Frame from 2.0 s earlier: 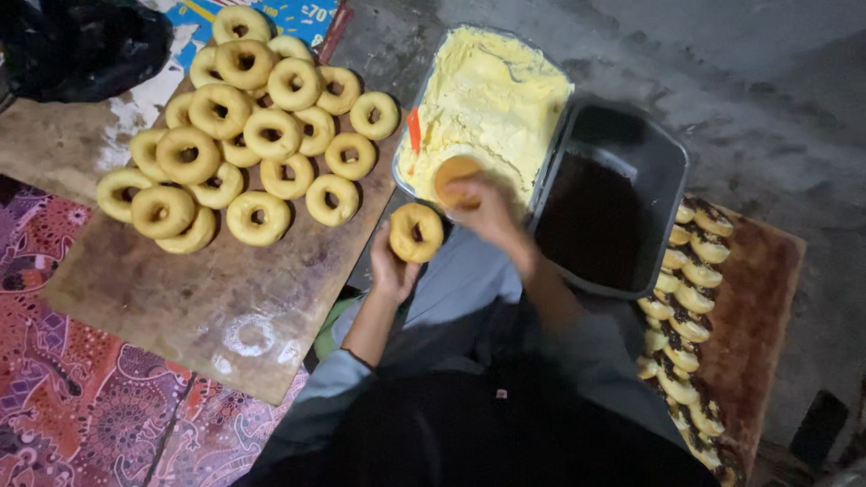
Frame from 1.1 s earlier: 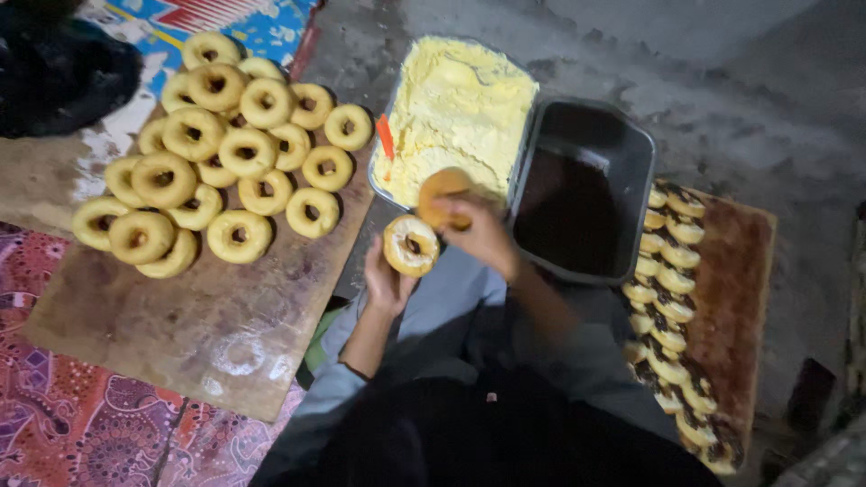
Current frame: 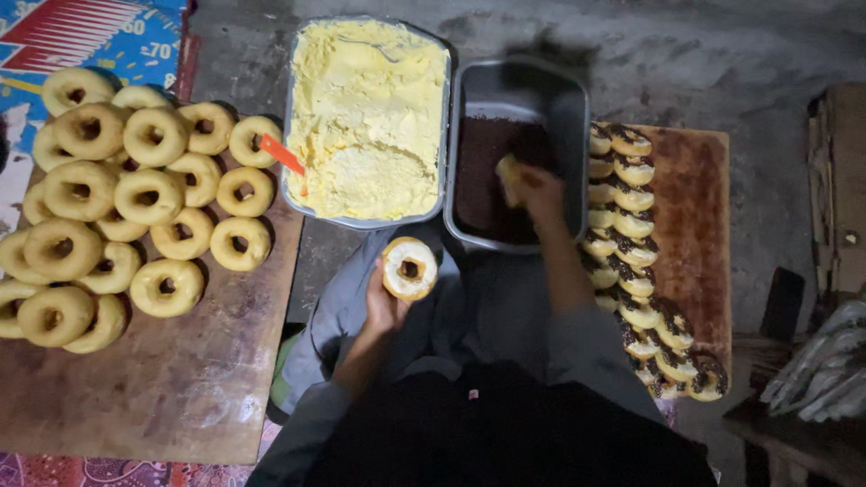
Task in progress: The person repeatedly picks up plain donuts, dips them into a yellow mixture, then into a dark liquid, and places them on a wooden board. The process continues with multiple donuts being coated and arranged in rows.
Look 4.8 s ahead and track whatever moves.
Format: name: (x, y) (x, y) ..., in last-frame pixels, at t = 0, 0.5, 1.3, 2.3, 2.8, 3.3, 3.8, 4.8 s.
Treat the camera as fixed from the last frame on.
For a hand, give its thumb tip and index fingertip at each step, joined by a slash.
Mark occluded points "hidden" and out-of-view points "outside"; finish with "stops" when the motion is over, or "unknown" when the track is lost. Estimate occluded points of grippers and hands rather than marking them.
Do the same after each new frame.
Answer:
ring donut: (511, 180) (497, 206) (682, 290) (675, 293) (677, 291) (678, 293) (685, 298) (685, 298)
ring donut: (409, 268) (399, 264) (387, 258) (384, 255) (382, 254) (388, 255) (447, 283) (530, 254)
left hand: (374, 257)/(403, 244) (367, 256)/(396, 245) (358, 249)/(384, 235) (355, 244)/(381, 229) (353, 243)/(378, 230) (359, 241)/(383, 230) (433, 253)/(452, 258) (445, 217)/(468, 230)
right hand: (512, 181)/(514, 170) (517, 205)/(511, 197) (706, 299)/(716, 295) (662, 336)/(710, 305) (677, 304)/(718, 292) (710, 285)/(722, 289) (551, 269)/(540, 254) (564, 255)/(543, 241)

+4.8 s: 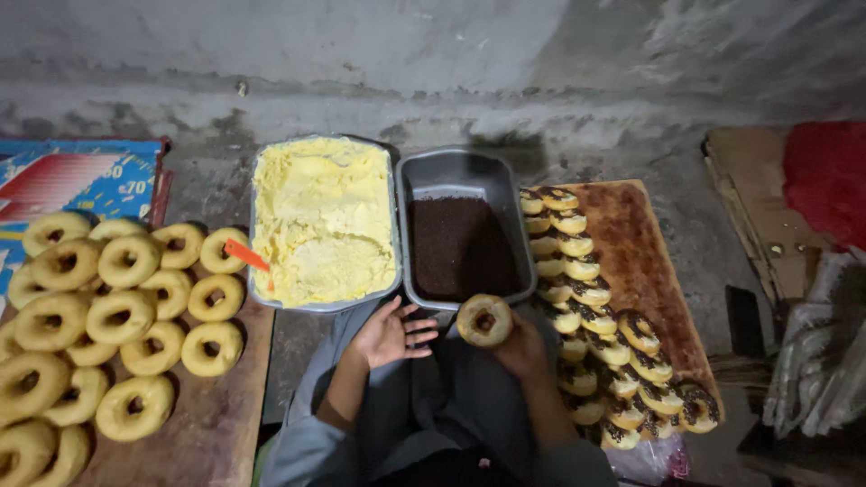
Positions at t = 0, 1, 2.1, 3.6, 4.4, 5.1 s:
ring donut: (484, 321) (456, 260) (611, 311) hidden hidden (605, 312)
ring donut: (211, 349) (211, 349) (211, 349) (211, 349) (196, 309) (270, 373)
ring donut: (215, 299) (215, 299) (215, 299) (215, 299) (155, 309) (241, 374)
left hand: (396, 300)/(422, 308) (379, 297)/(414, 313) (359, 302)/(394, 316) (253, 374)/(267, 366) (185, 310)/(142, 319) (222, 378)/(237, 366)
right hand: (515, 315)/(494, 306) (463, 255)/(455, 246) (629, 310)/(640, 315) (551, 316)/(573, 294) (484, 316)/(492, 307) (274, 403)/(260, 378)

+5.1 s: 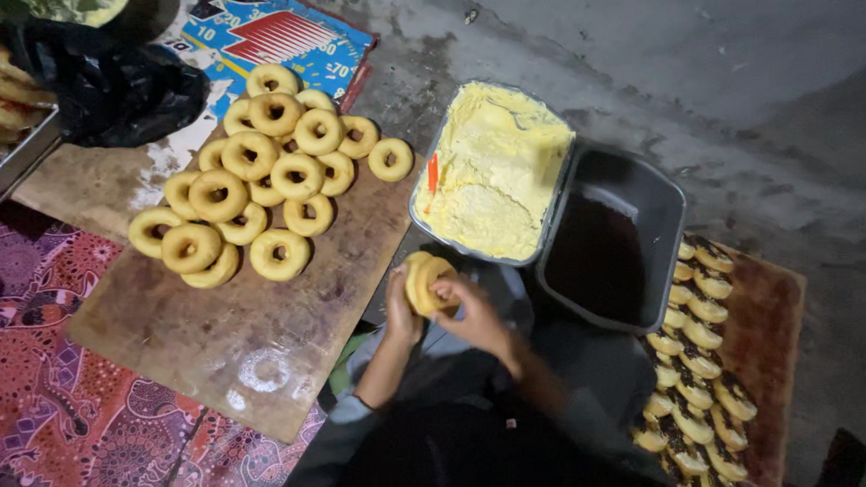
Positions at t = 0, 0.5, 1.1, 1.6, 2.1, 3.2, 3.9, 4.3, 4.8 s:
ring donut: (434, 287) (429, 264) (472, 228) (504, 269) (521, 301) (588, 255) (775, 376) (752, 366) (759, 366)
ring donut: (418, 276) (413, 270) (437, 277) (453, 283) (495, 280) (504, 302) (491, 297) (510, 296) (537, 317)
left hand: (400, 271)/(411, 267) (397, 253)/(428, 250) (413, 263)/(438, 257) (426, 267)/(448, 262) (470, 278)/(499, 275) (472, 286)/(498, 284) (455, 280)/(478, 280) (472, 271)/(498, 282) (528, 285)/(542, 303)
right hand: (438, 314)/(438, 288) (442, 296)/(428, 277) (464, 253)/(463, 240) (492, 294)/(497, 258) (509, 328)/(514, 300) (586, 260)/(589, 245) (780, 395)/(790, 388) (766, 380)/(772, 390) (582, 321)/(562, 311)

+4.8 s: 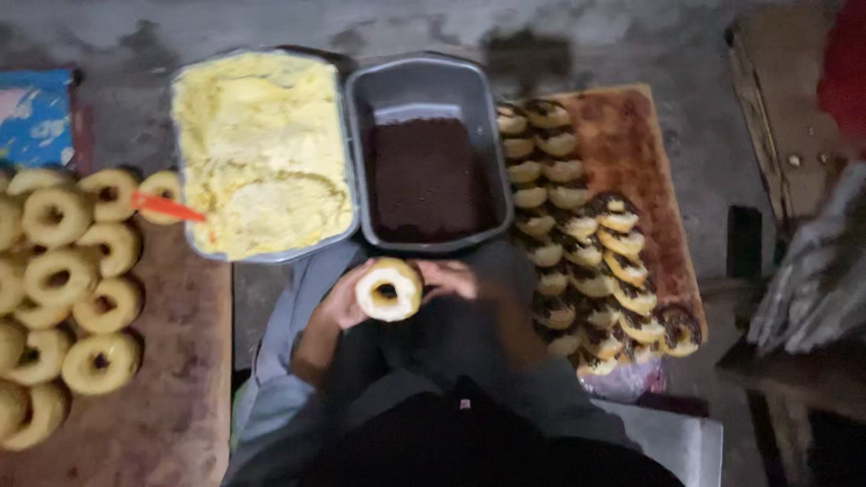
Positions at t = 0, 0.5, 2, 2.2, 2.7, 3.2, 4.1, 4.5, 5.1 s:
ring donut: (388, 289) (410, 202) (598, 190) stops
ring donut: (100, 363) (100, 363) (100, 363) (100, 363) (100, 363) (100, 363) (268, 328) (218, 319) (228, 319)
ring donut: outside outside outside outside outside outside (297, 283) (250, 280) (257, 223)
left hand: (369, 260)/(395, 268) (342, 239)/(382, 250) (321, 246)/(367, 256) (324, 245)/(368, 254) (321, 275)/(345, 264) (45, 398)/(67, 409) (257, 330)/(252, 307) (186, 321)/(222, 294) (181, 323)/(217, 295)
right hand: (433, 268)/(413, 267) (415, 198)/(415, 185) (614, 191)/(616, 197) (608, 194)/(614, 194) (388, 290)/(383, 280) (353, 300)/(354, 289) (317, 284)/(306, 276) (242, 320)/(228, 293) (244, 252)/(221, 234)

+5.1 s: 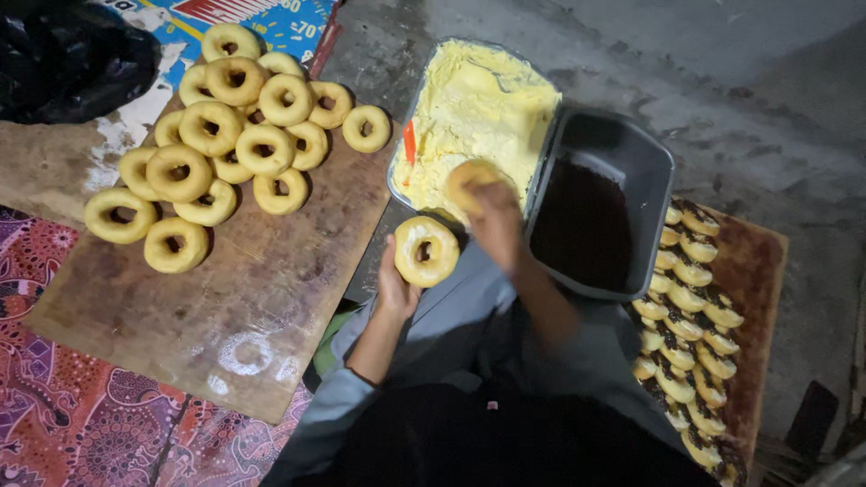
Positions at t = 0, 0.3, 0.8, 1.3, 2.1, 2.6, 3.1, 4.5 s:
ring donut: (425, 252) (411, 252) (427, 264) (491, 269) (466, 278) (484, 291) (477, 282) (463, 279)
ring donut: (474, 187) (426, 245) (468, 257) (497, 267) (493, 270) (519, 253) (506, 276) (732, 291)
left hand: (388, 236)/(420, 228) (386, 236)/(419, 227) (395, 239)/(432, 239) (489, 278)/(481, 253) (444, 260)/(474, 255) (457, 269)/(482, 263) (460, 261)/(485, 260) (433, 256)/(455, 256)
right hand: (469, 206)/(466, 184) (440, 264)/(438, 235) (471, 290)/(462, 263) (502, 280)/(506, 260) (500, 306)/(508, 278) (504, 286)/(517, 255) (506, 307)/(518, 265) (743, 304)/(747, 298)

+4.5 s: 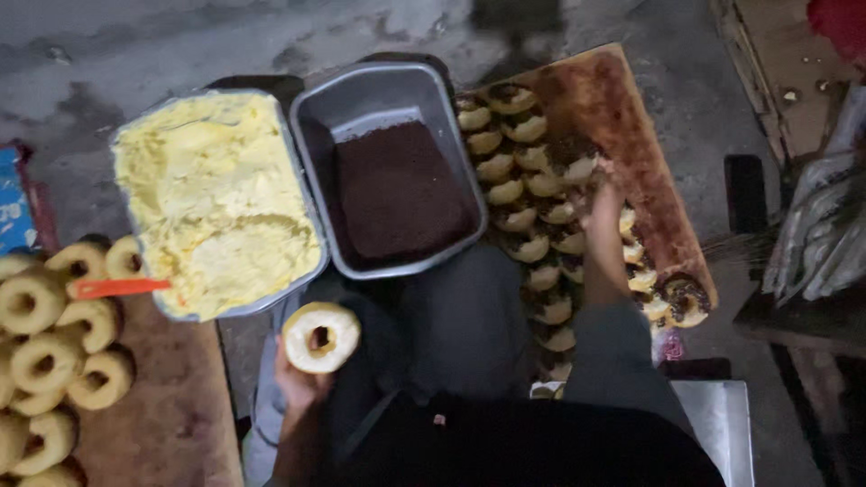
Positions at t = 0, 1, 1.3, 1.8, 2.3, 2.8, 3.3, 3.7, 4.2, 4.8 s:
ring donut: (321, 337) (369, 324) (391, 247) (380, 220) (509, 186) (568, 111) (568, 123) (568, 123) (568, 123) hidden
left hand: (277, 338)/(303, 318) (339, 303)/(364, 299) (329, 285)/(366, 286) (319, 282)/(360, 286) (314, 284)/(357, 282) (312, 269)/(361, 268) (306, 271)/(356, 271) (304, 276)/(354, 275) (311, 270)/(354, 268) (98, 397)/(103, 386)
right hand: (593, 169)/(593, 161) (432, 261)/(417, 256) (412, 236)/(405, 225) (389, 231)/(379, 222) (540, 184)/(530, 177) (584, 105)/(592, 97) (571, 150)/(593, 118) (561, 159)/(595, 110) (478, 186)/(499, 161) (392, 290)/(391, 274)

